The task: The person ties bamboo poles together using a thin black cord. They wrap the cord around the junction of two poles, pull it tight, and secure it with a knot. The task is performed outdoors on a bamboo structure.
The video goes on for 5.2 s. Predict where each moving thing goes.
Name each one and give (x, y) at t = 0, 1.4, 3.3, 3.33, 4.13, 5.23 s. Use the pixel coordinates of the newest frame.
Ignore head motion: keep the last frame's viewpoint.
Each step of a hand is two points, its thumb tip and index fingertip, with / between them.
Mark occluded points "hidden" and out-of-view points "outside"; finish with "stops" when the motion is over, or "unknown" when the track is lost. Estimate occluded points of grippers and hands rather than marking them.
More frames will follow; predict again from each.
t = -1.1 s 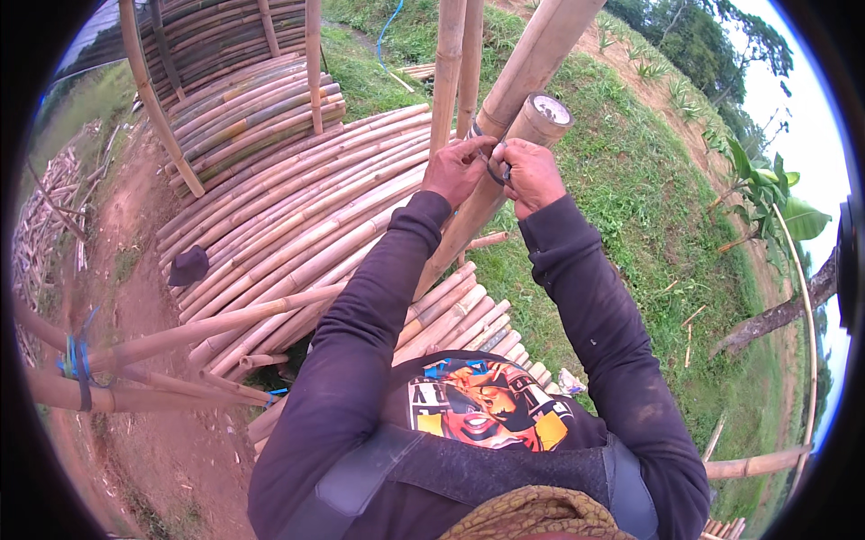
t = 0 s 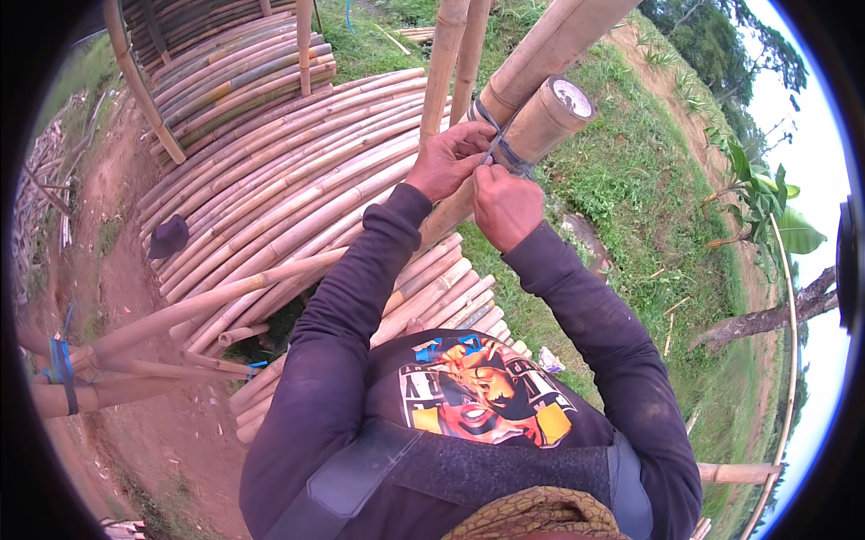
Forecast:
thin black cord: (497, 139) (479, 107) (497, 140) (500, 143) (491, 116) (498, 148)
left hand: (487, 156)/(493, 136) (497, 135)/(500, 130) (493, 130)/(498, 130) (496, 130)/(499, 131) (498, 128)/(505, 133) (496, 115)/(499, 109)
right hand: (481, 188)/(484, 181) (486, 126)/(495, 125) (483, 167)/(496, 166) (479, 177)/(491, 174) (496, 127)/(507, 124) (501, 116)/(505, 109)

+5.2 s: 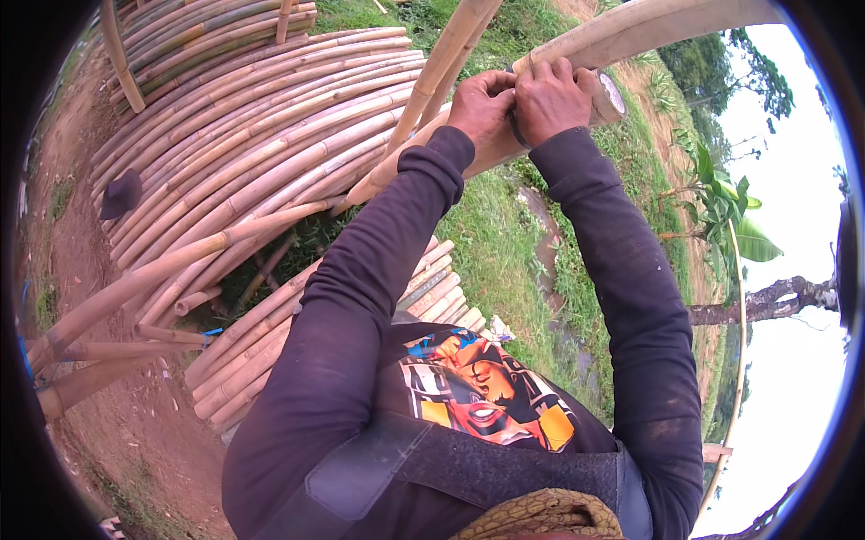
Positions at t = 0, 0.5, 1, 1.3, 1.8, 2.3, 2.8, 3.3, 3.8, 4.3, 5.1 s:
thin black cord: (515, 119) (513, 88) (517, 97) (519, 95) (519, 97) (518, 93) (520, 98) (513, 86) (507, 78) (528, 112) (553, 126)
left hand: (518, 87)/(521, 82) (520, 101)/(520, 99) (515, 97)/(515, 97) (517, 99)/(512, 96) (519, 99)/(520, 97) (518, 97)/(516, 95) (515, 94)/(520, 94) (505, 93)/(506, 96) (499, 92)/(512, 93) (520, 118)/(519, 99) (528, 119)/(528, 113)
right hand: (527, 89)/(531, 83) (516, 106)/(520, 105) (518, 111)/(514, 97) (515, 115)/(514, 100) (511, 118)/(519, 102) (506, 110)/(511, 94) (515, 119)/(519, 96) (514, 113)/(527, 105) (513, 102)/(522, 94) (519, 153)/(532, 145) (472, 302)/(478, 305)

